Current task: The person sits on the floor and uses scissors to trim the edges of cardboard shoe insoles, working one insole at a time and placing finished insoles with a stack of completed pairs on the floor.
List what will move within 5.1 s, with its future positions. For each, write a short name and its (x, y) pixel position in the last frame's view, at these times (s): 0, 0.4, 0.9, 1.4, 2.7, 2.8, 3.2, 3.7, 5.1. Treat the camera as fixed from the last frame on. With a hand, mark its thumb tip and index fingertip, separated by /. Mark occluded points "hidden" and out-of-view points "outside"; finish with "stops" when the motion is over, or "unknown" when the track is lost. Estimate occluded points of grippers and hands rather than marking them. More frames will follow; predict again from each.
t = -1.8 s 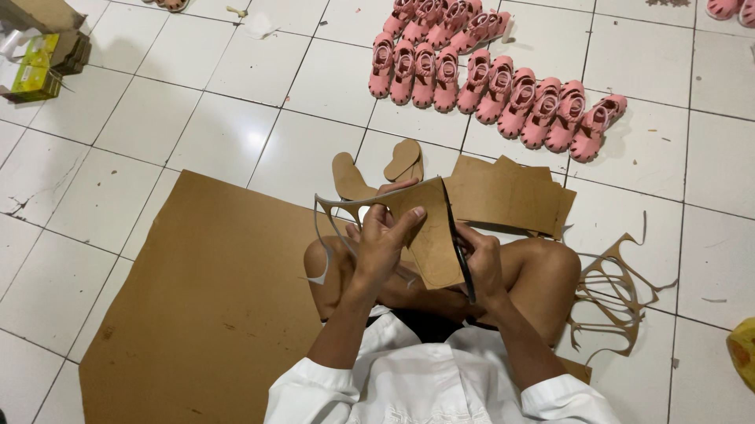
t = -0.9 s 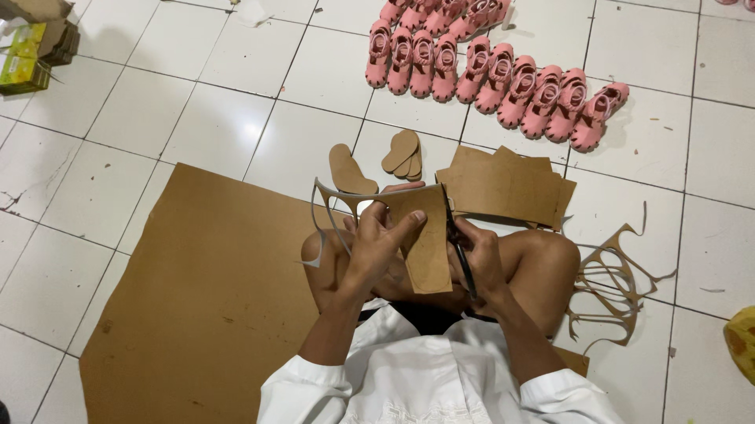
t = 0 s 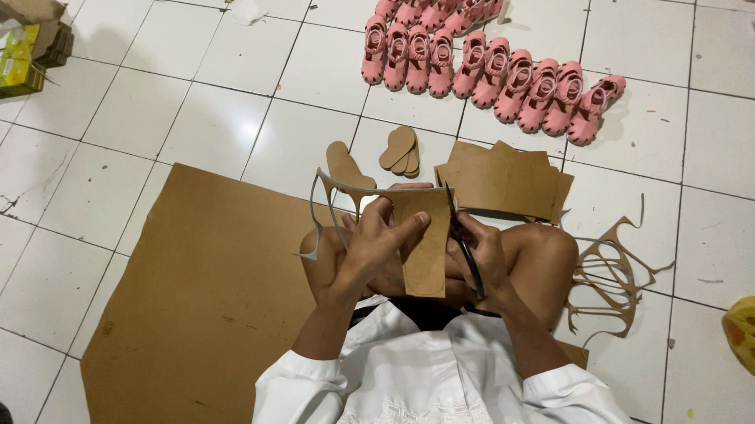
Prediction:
black scissors: (460, 239) (458, 236) (457, 237) (445, 210) (447, 217) (448, 217) (450, 221) (443, 218) (450, 224)
cardboard insole piece: (423, 241) (418, 241) (409, 237) (404, 196) (392, 200) (393, 199) (391, 197) stops
lattice-shaped cardboard offcut: (329, 205) (324, 197) (321, 177) (381, 138) (368, 129) (365, 129) (371, 125) (380, 122) (409, 124)
left hand: (425, 217)/(428, 188) (424, 220)/(427, 183) (414, 221)/(418, 172) (417, 200)/(402, 177) (412, 196)/(412, 172) (410, 200)/(402, 169) (407, 198)/(401, 167) (407, 195)/(404, 187) (410, 198)/(414, 199)
right hand: (444, 236)/(442, 224) (442, 241)/(443, 234) (445, 245)/(444, 232) (433, 210)/(427, 217) (434, 221)/(430, 214) (435, 222)/(431, 214) (434, 226)/(434, 223) (427, 219)/(430, 221) (435, 228)/(435, 220)

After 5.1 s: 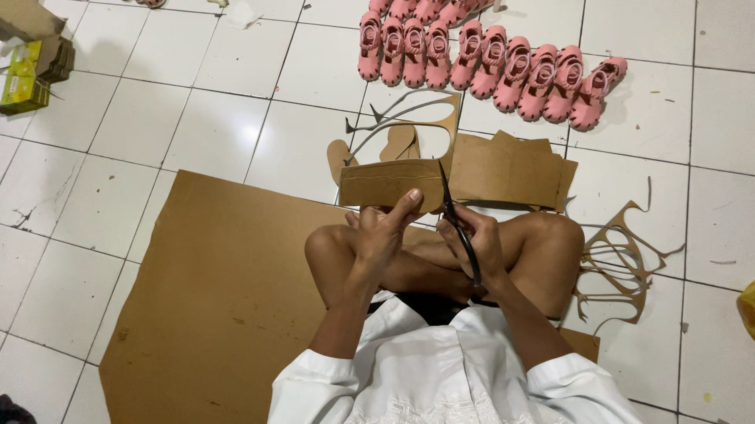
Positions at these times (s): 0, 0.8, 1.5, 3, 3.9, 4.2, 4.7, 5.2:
black scissors: (453, 217) (454, 213) (453, 224) (453, 232) (452, 237) stops
cardboard insole piece: (390, 186) (396, 179) (393, 180) (399, 179) (405, 190) (405, 191) (411, 200) (413, 205)
lattice-shaped cardboard offcut: (407, 118) (429, 122) (447, 126) (476, 140) (488, 162) (479, 160) (465, 164) (476, 160)
left hand: (411, 192)/(416, 193) (413, 189)/(402, 182) (407, 194)/(397, 185) (408, 193)/(402, 173) (412, 200)/(408, 183) (409, 197)/(407, 176) (411, 195)/(411, 180) (416, 202)/(415, 185)
right hand: (438, 221)/(437, 213) (436, 217)/(443, 221) (438, 227)/(440, 229) (437, 236)/(440, 235) (438, 241)/(441, 236) (438, 241)/(445, 241) (436, 240)/(434, 225) (438, 239)/(440, 237)

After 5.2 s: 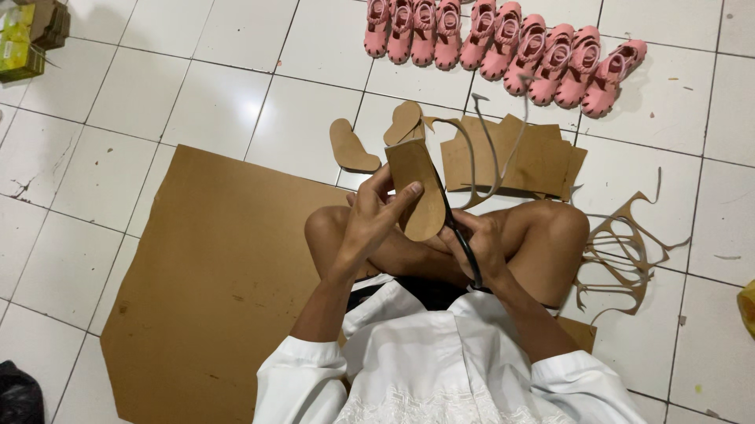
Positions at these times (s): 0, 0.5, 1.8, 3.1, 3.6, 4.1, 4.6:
black scissors: (452, 224) (452, 224) (458, 232) (458, 228) (459, 231) (457, 229) (443, 203)
cardboard insole piece: (416, 188) (417, 192) (433, 223) (423, 237) (413, 234) (400, 222) (391, 191)
lattice-shaped cardboard offcut: (484, 144) (450, 153) (462, 150) (505, 192) (494, 200) (486, 225) (455, 206)
left hand: (419, 185)/(419, 167) (412, 173)/(410, 155) (429, 197)/(431, 179) (433, 209)/(435, 197) (430, 210)/(432, 199) (418, 199)/(423, 185) (413, 181)/(400, 159)
right hand: (440, 224)/(442, 222) (442, 231)/(444, 227) (446, 227)/(439, 211) (448, 236)/(445, 223) (446, 240)/(445, 227) (444, 240)/(446, 235) (428, 204)/(430, 202)

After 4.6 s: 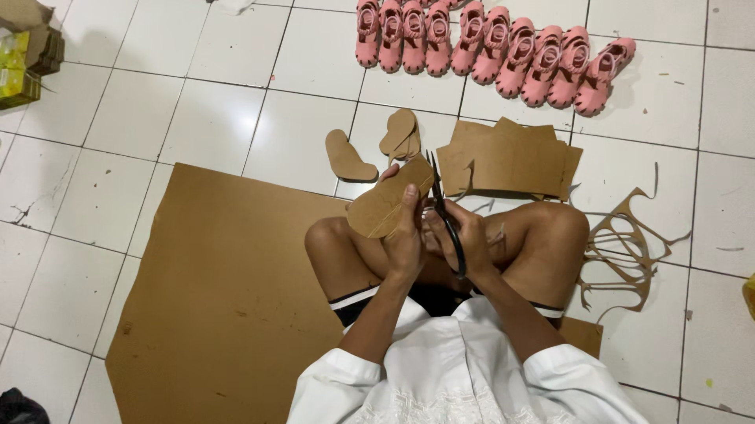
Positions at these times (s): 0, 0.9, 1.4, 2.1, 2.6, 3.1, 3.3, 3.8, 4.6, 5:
black scissors: (442, 210) (447, 217) (444, 214) (443, 215) (444, 217) (446, 219) (447, 220) (447, 224) (449, 229) (450, 230)
cardboard insole piece: (389, 200) (387, 204) (385, 195) (384, 198) (382, 193) (386, 196) (386, 194) (383, 189) (383, 179) (384, 172)
lattice-shaped cardboard offcut: (454, 212) (422, 224) (426, 218) (422, 221) (424, 206) (424, 209) (434, 211) (426, 211) (424, 215) (424, 219)
left hand: (411, 189)/(397, 168) (410, 198)/(399, 174) (405, 192)/(398, 167) (408, 196)/(402, 174) (408, 195)/(405, 176) (412, 201)/(409, 182) stops
right hand: (427, 212)/(429, 209) (432, 221)/(434, 224) (430, 221)/(429, 224) (430, 219)/(429, 225) (428, 223)/(428, 223) (434, 226)/(434, 226) (435, 228)/(431, 225) (435, 231)/(431, 227) (435, 236)/(434, 238) (435, 236)/(436, 237)

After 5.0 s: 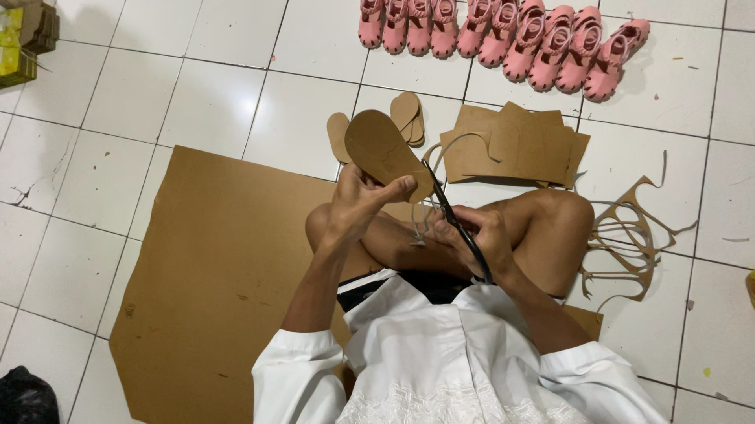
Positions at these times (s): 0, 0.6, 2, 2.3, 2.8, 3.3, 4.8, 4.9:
black scissors: (452, 217) (451, 219) (472, 210) (470, 210) (479, 214) (481, 231) (507, 233) (498, 236)
cardboard insole piece: (386, 155) (386, 154) (369, 152) (399, 206) (430, 239) (423, 237) (353, 127) (353, 127)
lattice-shaped cardboard offcut: (426, 200) (423, 205) (420, 181) (420, 181) (420, 181) (420, 181) (412, 176) (414, 178)
left hand: (413, 182)/(409, 170) (412, 182)/(408, 167) (390, 174)/(388, 165) (400, 190)/(397, 191) (411, 213)/(422, 184) (428, 222)/(427, 210) (395, 156)/(371, 136) (396, 160)/(379, 142)
right hand: (437, 222)/(438, 223) (438, 226)/(441, 227) (460, 215)/(450, 213) (462, 212)/(446, 213) (448, 236)/(450, 212) (459, 235)/(470, 208) (489, 222)/(487, 226) (478, 226)/(480, 226)

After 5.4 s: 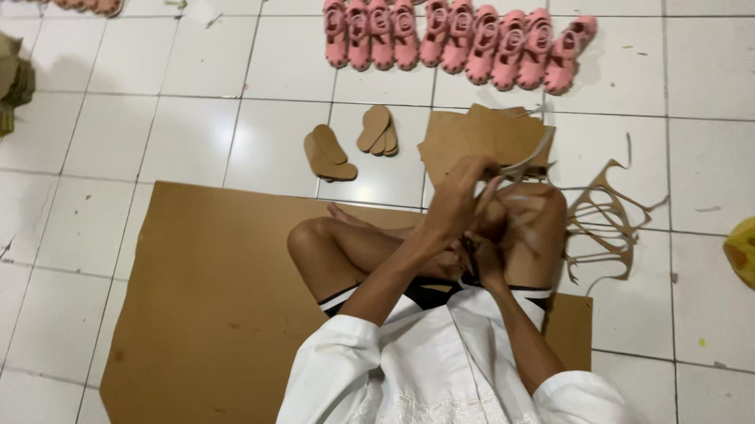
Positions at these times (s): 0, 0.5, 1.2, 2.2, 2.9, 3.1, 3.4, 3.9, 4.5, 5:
black scissors: (470, 253) (497, 246) (485, 220) (464, 174) (480, 184) (485, 185) (485, 190) (486, 186) (505, 186) (497, 180)
lattice-shaped cardboard offcut: (519, 183) (689, 275) stops
rectangular cardboard sheet: (486, 141) (486, 141) (502, 146) (420, 142) (417, 174) (430, 195) (432, 193) (437, 183) (453, 162) (444, 177)
left hand: (503, 175)/(497, 157) (474, 132)/(452, 116) (491, 147)/(473, 143) (388, 187)/(392, 178) (399, 197)/(395, 175) (407, 211)/(407, 191) (411, 207)/(406, 190) (399, 199)/(384, 177) (393, 199)/(387, 192) (381, 203)/(386, 195)
right hand: (444, 227)/(445, 232) (494, 222)/(474, 225) (482, 195)/(468, 197) (439, 171)/(447, 158) (466, 185)/(460, 171) (457, 190)/(462, 181) (459, 192)/(465, 185) (462, 183)/(468, 183) (472, 177)/(496, 168) (472, 177)/(487, 182)

